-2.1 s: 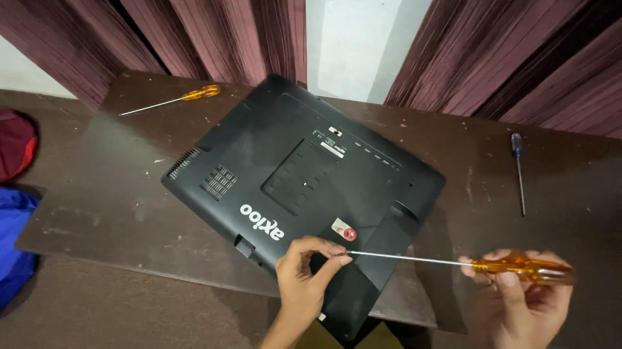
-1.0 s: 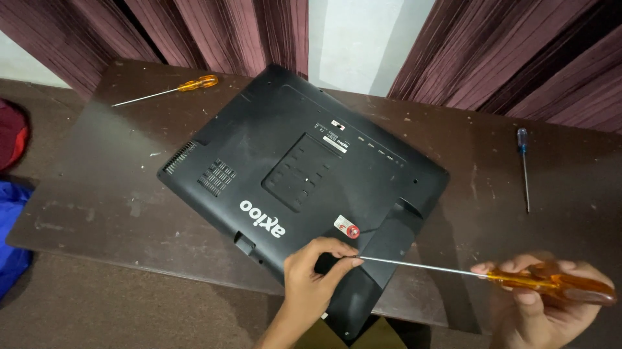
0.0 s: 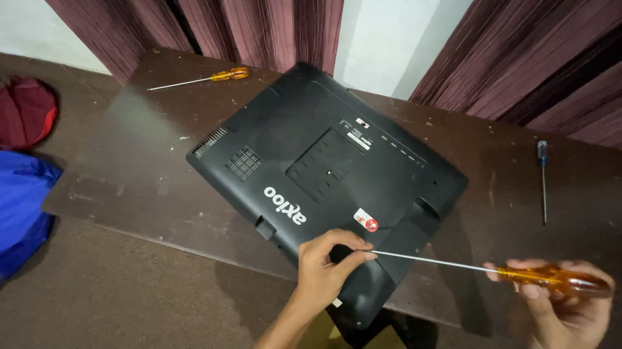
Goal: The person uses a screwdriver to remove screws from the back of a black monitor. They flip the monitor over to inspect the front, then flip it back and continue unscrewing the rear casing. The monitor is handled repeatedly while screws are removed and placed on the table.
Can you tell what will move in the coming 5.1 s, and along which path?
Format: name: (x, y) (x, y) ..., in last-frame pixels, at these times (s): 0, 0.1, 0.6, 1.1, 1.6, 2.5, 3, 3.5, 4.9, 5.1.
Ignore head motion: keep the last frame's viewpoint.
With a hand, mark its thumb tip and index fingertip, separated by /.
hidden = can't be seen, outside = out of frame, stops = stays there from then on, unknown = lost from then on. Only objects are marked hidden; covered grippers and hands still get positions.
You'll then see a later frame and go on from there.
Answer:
black Axioo monitor: (328, 184) (328, 184) (328, 184) (328, 184) (327, 176) (282, 172) (273, 172) stops
long orange-handled screwdriver: (496, 270) (491, 270) (461, 265) (494, 266) (507, 261) (571, 271) (521, 239) (502, 234) (467, 232) (460, 224)
left hand: (375, 253)/(361, 249) (375, 254)/(364, 250) (385, 256)/(379, 250) (379, 279)/(333, 247) (390, 291)/(383, 260) (235, 290)/(226, 262) (238, 291)/(230, 275) (242, 286)/(224, 263) (245, 288)/(232, 268) (241, 287)/(224, 264)
right hand: (525, 284)/(566, 270) (522, 283)/(559, 267) (492, 269)/(501, 256) (526, 279)/(531, 267) (538, 272)/(541, 265) (592, 276)/(599, 264) (559, 237)/(555, 228) (511, 246)/(572, 196) (457, 253)/(500, 200) (446, 246)/(490, 196)

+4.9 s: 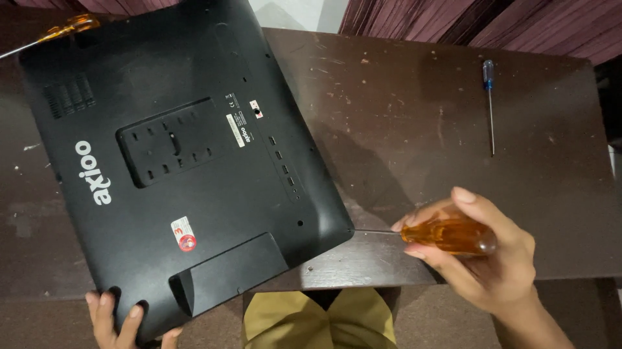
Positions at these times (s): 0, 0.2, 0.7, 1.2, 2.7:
long orange-handled screwdriver: (423, 234) (413, 230) (400, 242) (398, 239) (390, 238)
right hand: (413, 253)/(461, 193) (400, 250)/(450, 198) (384, 267)/(437, 227) (396, 262)/(442, 227) (406, 258)/(429, 226)

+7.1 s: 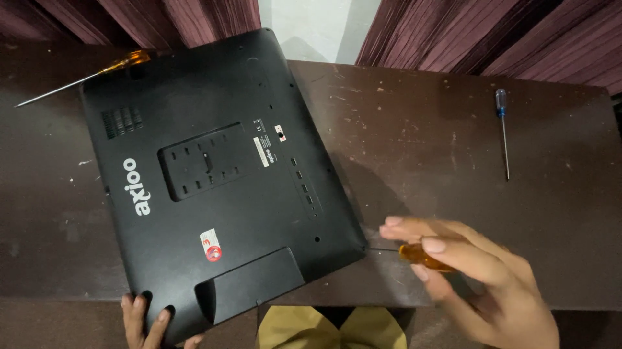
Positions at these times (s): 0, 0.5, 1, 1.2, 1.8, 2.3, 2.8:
long orange-handled screwdriver: (408, 252) (414, 252) (413, 255) (412, 258) (406, 252) (405, 247) (407, 266)
right hand: (424, 274)/(422, 244) (421, 272)/(425, 236) (424, 275)/(423, 246) (405, 276)/(428, 264) (403, 268)/(412, 247) (409, 266)/(409, 235) (420, 280)/(412, 249)

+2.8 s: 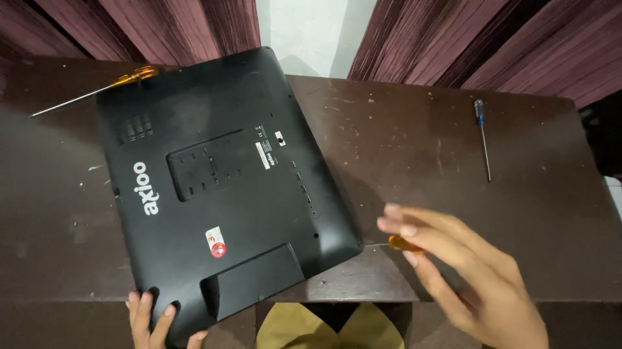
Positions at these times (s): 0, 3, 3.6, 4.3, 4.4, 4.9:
black Axioo monitor: (222, 186) (269, 185) (366, 192) (371, 104) (370, 98) (317, 152)
long orange-handled screwdriver: (396, 242) (505, 222) stops
left hand: (203, 329)/(175, 308) (166, 292)/(182, 284) unknown
right hand: (408, 259)/(399, 229) (391, 317)/(362, 260) (465, 251)/(482, 220) (514, 171)/(497, 148) (502, 147)/(489, 141) (432, 144)/(422, 135)

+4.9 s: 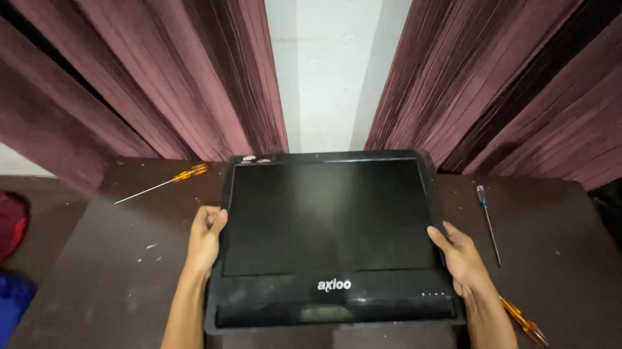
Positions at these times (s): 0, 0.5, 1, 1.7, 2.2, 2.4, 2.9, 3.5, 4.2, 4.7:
black Axioo monitor: (330, 233) (332, 244) (336, 245) (334, 246) (332, 245) (332, 243) (339, 245) (479, 203) (410, 227) outside
left hand: (223, 211)/(221, 217) (228, 219)/(220, 229) (230, 215)/(228, 222) (227, 213)/(228, 204) (229, 212)/(227, 202) (226, 211)/(228, 202) (233, 219)/(237, 212) (303, 233)/(294, 216) (314, 234)/(316, 196) (169, 272)/(222, 241)
right hand: (430, 228)/(423, 219) (434, 237)/(451, 238) (451, 231)/(448, 236) (455, 223)/(447, 222) (446, 232)/(437, 240) (474, 260)/(461, 255) (477, 330)/(482, 311) outside outside outside

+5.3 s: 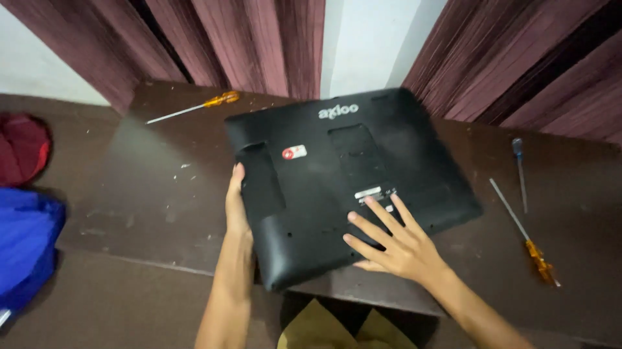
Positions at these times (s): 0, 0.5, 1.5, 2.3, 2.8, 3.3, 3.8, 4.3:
black Axioo monitor: (345, 179) (344, 171) (317, 159) (390, 153) stops
long orange-handled screwdriver: (527, 238) (527, 238) (527, 238) (517, 235) (605, 287) (419, 261) (282, 213) (253, 220)
left hand: (242, 164)/(249, 158) (258, 184)/(239, 161) (278, 268)/(249, 239) unknown
right hand: (348, 262)/(345, 236) (342, 252)/(335, 230) (343, 253)/(338, 234) (521, 271)/(539, 264) (614, 305)/outside (450, 266)/(463, 251) (292, 223)/(307, 192) (276, 228)/(266, 225)

